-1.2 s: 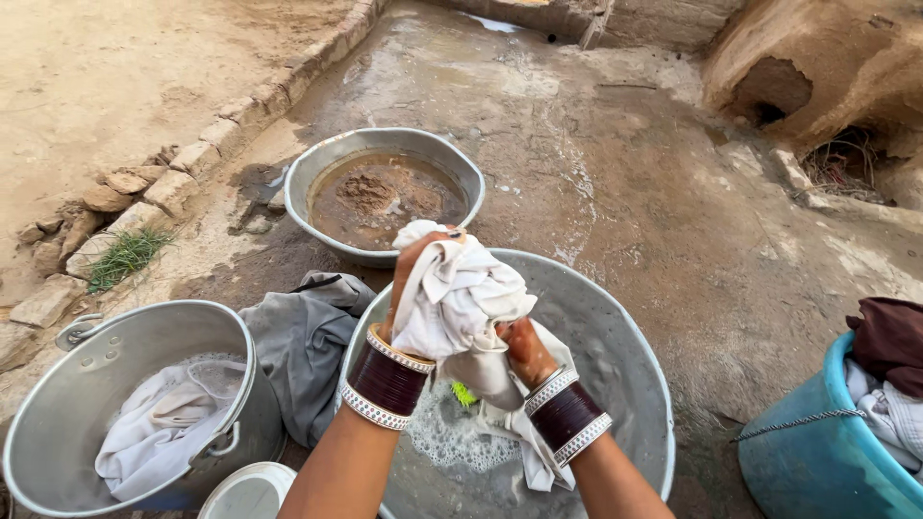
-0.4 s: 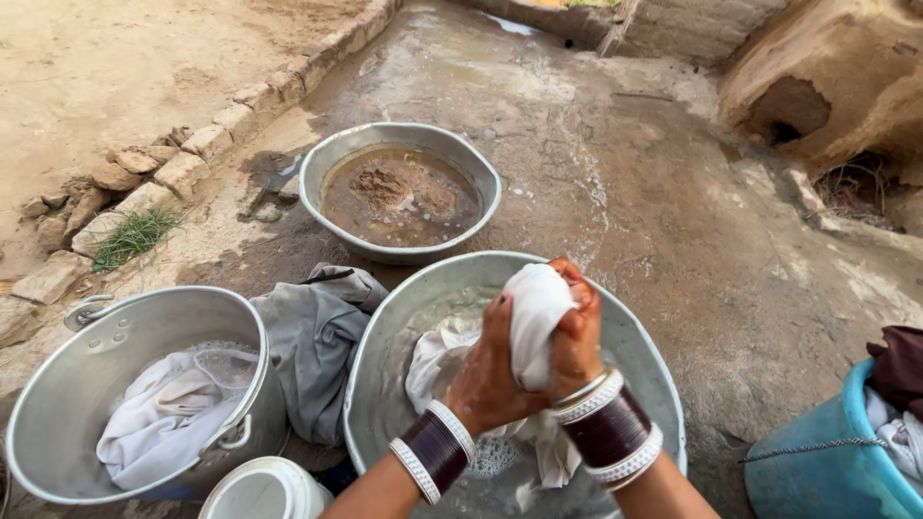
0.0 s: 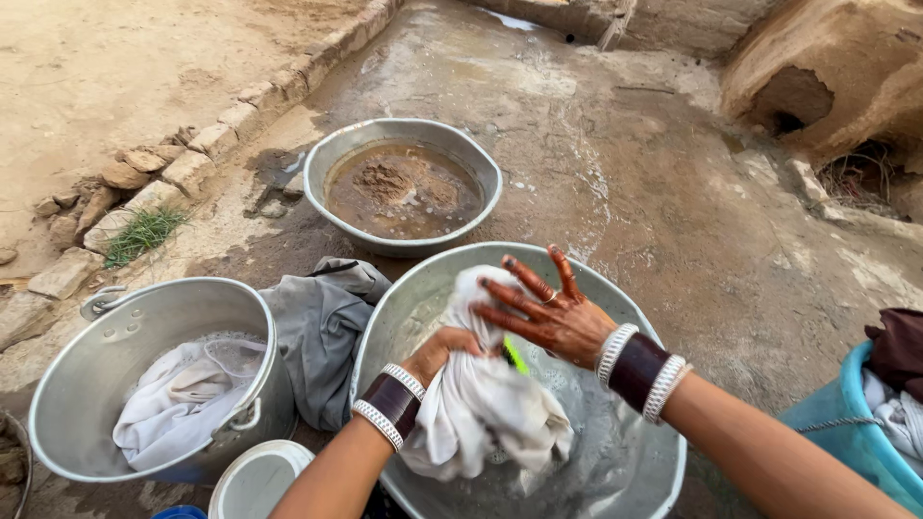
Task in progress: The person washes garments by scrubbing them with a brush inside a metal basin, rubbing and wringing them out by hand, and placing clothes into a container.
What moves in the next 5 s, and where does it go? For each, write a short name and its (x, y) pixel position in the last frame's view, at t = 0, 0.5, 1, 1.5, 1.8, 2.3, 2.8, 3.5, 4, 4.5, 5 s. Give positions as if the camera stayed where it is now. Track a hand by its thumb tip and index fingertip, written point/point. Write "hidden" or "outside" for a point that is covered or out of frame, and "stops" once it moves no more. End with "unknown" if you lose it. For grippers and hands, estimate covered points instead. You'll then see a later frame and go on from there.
white garment: (476, 382) (476, 404) (480, 345) (511, 369) (462, 331) (460, 330) (438, 334) (458, 337) (431, 311) (444, 301) (512, 342)
left hand: (477, 351)/(487, 350) (494, 368)/(489, 358) (470, 293)/(462, 275) (521, 332)/(511, 321) (464, 297)/(471, 292) (454, 290)/(460, 303) (487, 344)/(491, 333) (458, 321)/(459, 305) (450, 297)/(459, 299) (437, 270)/(471, 278) (531, 363)/(539, 340)
right hand: (531, 309)/(479, 294) (518, 364)/(516, 344) (486, 339)/(480, 348) (533, 326)/(492, 327) (537, 327)/(507, 320) (519, 324)/(487, 310) (517, 324)/(471, 326) (507, 329)/(495, 320) (522, 322)/(485, 312) (431, 374)/(432, 341) (437, 463)/(424, 450)

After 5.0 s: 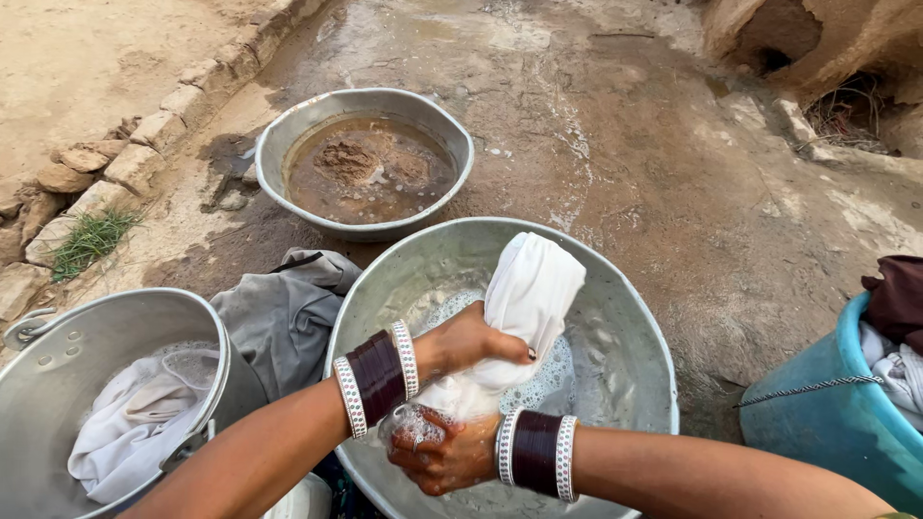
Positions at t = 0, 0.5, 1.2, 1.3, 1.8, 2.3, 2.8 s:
white garment: (502, 334) (509, 323) (670, 271) (750, 269) outside outside (921, 398)
left hand: (521, 359)/(531, 330) (530, 336)/(496, 332) (591, 237)/(564, 214) (656, 238)/(625, 197) (913, 394)/(922, 348) (878, 374)/(881, 369) (849, 398)/(895, 359)
right hand: (431, 466)/(417, 454) (448, 441)/(448, 428) (747, 229)/(753, 232) (882, 209)/(884, 212) outside outside/(916, 371) outside

